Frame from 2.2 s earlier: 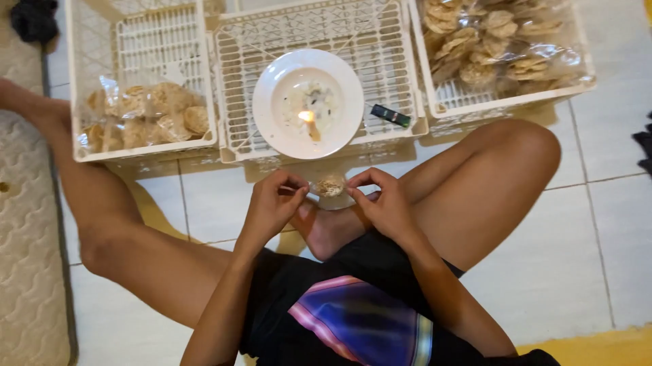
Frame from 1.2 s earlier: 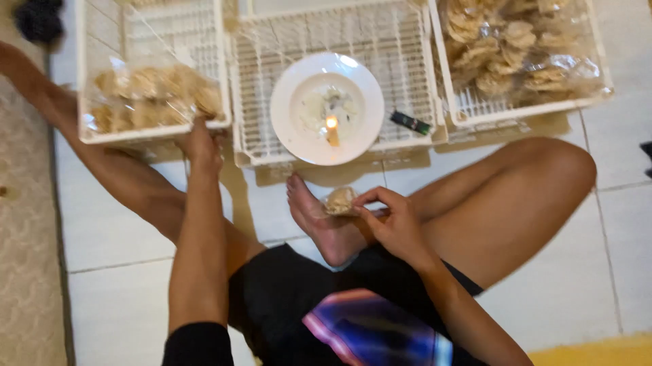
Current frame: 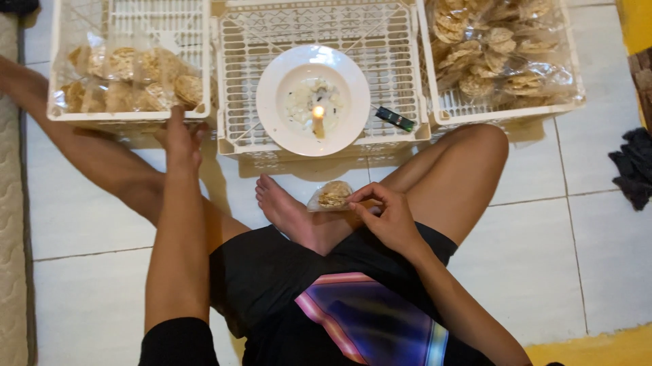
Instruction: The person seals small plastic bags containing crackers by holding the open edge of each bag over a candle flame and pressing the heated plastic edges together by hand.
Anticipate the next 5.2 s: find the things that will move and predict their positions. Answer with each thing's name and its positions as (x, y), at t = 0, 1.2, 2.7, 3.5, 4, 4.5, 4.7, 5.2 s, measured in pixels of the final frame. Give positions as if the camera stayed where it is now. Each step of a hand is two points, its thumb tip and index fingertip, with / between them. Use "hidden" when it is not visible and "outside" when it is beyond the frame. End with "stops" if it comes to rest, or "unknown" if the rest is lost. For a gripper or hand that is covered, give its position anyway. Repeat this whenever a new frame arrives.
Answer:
small clear bag of crackers: (332, 196) (324, 206) (322, 203) (333, 194) (326, 198) (322, 194) (319, 189) (325, 192)
white plastic crate with rows of cracker bags: (132, 46) (130, 48) (120, 70) stops
left hand: (182, 104)/(170, 119) (176, 113)/(191, 123) (252, 178)/(267, 183) (319, 199)/(316, 198) (315, 199)/(308, 201) (313, 199)/(310, 195) (310, 193)/(306, 182) (312, 195)/(309, 188)
right hand: (349, 205)/(352, 201) (341, 201)/(341, 196) (341, 200)/(341, 196) (354, 189)/(361, 186) (351, 193)/(350, 190) (353, 184)/(351, 181) (351, 178)/(351, 172) (360, 180)/(360, 170)

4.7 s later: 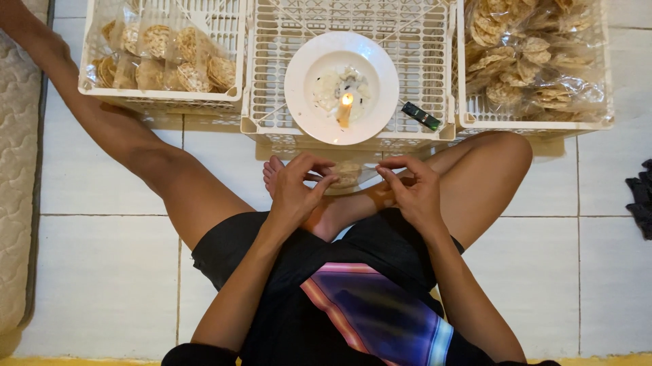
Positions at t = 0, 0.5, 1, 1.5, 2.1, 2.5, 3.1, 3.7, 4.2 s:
right hand: (379, 168)/(380, 162) (387, 171)/(389, 161) (379, 171)/(380, 168) (383, 168)/(383, 167) (387, 169)/(381, 169) (372, 182)/(375, 167) (373, 178)/(375, 176) (379, 164)/(374, 164) (379, 162)/(376, 161)

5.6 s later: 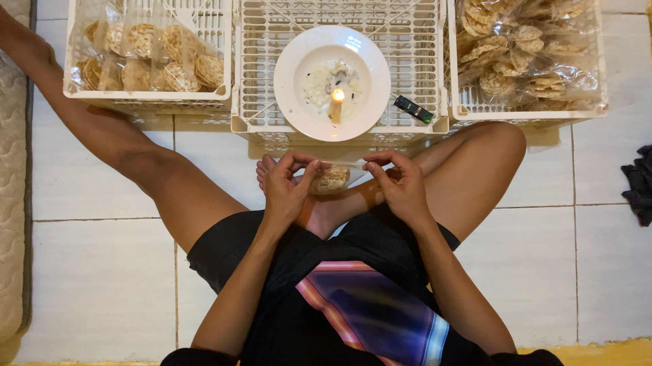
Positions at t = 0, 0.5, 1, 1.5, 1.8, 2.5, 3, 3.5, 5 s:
small clear bag of crackers: (332, 178) (330, 177) (339, 157) (342, 173) (344, 168) (361, 170) (347, 168) (339, 170) (342, 176)
left hand: (319, 163)/(318, 160) (317, 159)/(317, 158) (322, 166)/(319, 165) (321, 168)/(323, 160) (322, 172)/(320, 168) (360, 168)/(355, 170) (337, 173)/(332, 173) (321, 176)/(319, 173) (327, 178)/(327, 175)
right hand: (368, 162)/(364, 157) (372, 159)/(368, 152) (368, 164)/(368, 159) (368, 167)/(367, 159) (370, 164)/(369, 164) (363, 177)/(365, 163) (363, 169)/(366, 175) (367, 168)/(367, 169) (364, 181)/(368, 175)

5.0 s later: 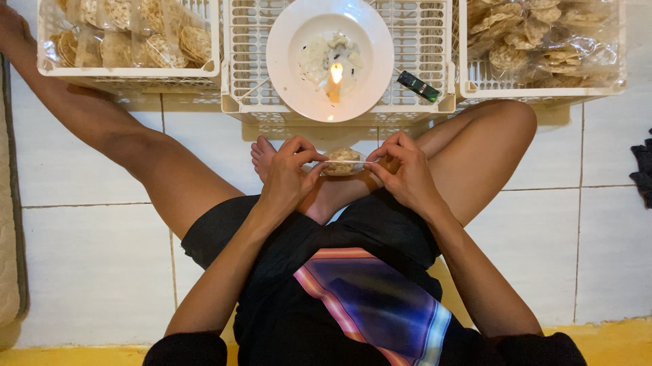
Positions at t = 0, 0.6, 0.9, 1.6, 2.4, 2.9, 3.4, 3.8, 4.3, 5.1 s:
small clear bag of crackers: (342, 162) (336, 166) (334, 162) (340, 164) (338, 156) (349, 146) (352, 128) (327, 122) (341, 118) (325, 119)
left hand: (326, 163)/(326, 160) (325, 164)/(320, 173) (324, 168)/(323, 178) (315, 164)/(318, 173) (325, 151)/(323, 150) (328, 118)/(326, 120) (319, 87)/(317, 91) (292, 87)/(292, 89) (309, 85)/(306, 85) (292, 85)/(291, 87)
right hand: (365, 166)/(369, 160) (345, 176)/(340, 161) (336, 167)/(342, 170) (365, 165)/(368, 164) (373, 138)/(374, 133) (385, 104)/(382, 107) (383, 73)/(382, 78) (352, 68)/(353, 69) (367, 72)/(369, 66) (348, 71)/(354, 72)

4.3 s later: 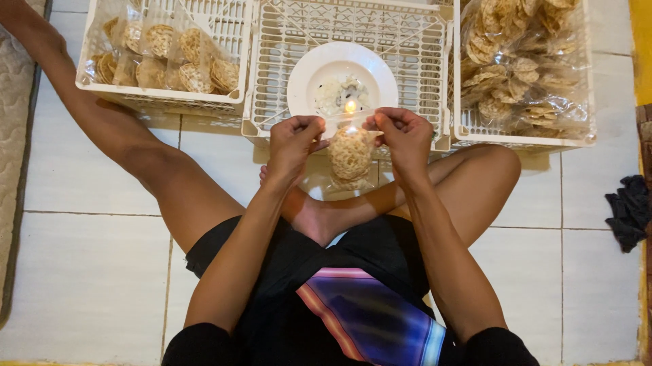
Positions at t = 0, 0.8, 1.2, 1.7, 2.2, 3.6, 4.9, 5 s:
small clear bag of crackers: (350, 153) (336, 153) (328, 155) (357, 146) (324, 155) (335, 174) (347, 197) (347, 193)
left hand: (325, 123)/(321, 122) (309, 121)/(307, 123) (301, 127)/(298, 126) (330, 117)/(326, 117) (296, 128)/(293, 129) (316, 159)/(314, 155) (335, 192)/(335, 200) (338, 192)/(332, 204)
right hand: (376, 116)/(377, 112) (361, 114)/(365, 115) (352, 115)/(356, 115) (386, 104)/(388, 106) (347, 115)/(350, 117) (388, 159)/(393, 129) (358, 196)/(357, 198) (366, 196)/(366, 201)

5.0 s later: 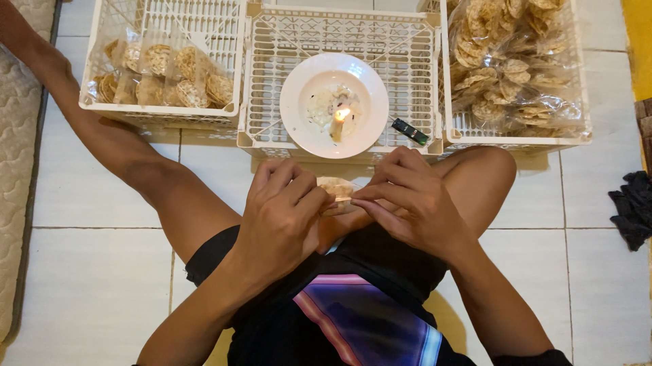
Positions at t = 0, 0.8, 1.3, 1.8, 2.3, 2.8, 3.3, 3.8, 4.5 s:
small clear bag of crackers: (337, 193) (342, 190) (350, 191) (369, 164) (357, 153) (345, 170) (363, 149) (349, 164) (348, 200)
left hand: (329, 193)/(324, 205) (333, 188)/(331, 190) (333, 166)/(331, 163) (339, 139)/(336, 139) (327, 134)/(325, 134) (316, 158)/(316, 158) (329, 134)/(329, 136) (318, 150)/(319, 150) (314, 193)/(312, 175)
right hand: (355, 196)/(355, 200) (376, 187)/(372, 158) (368, 152)/(366, 159) (364, 116)/(367, 123) (349, 109)/(352, 113) (336, 133)/(338, 133) (350, 103)/(352, 103) (336, 123)/(341, 122) (346, 165)/(348, 164)

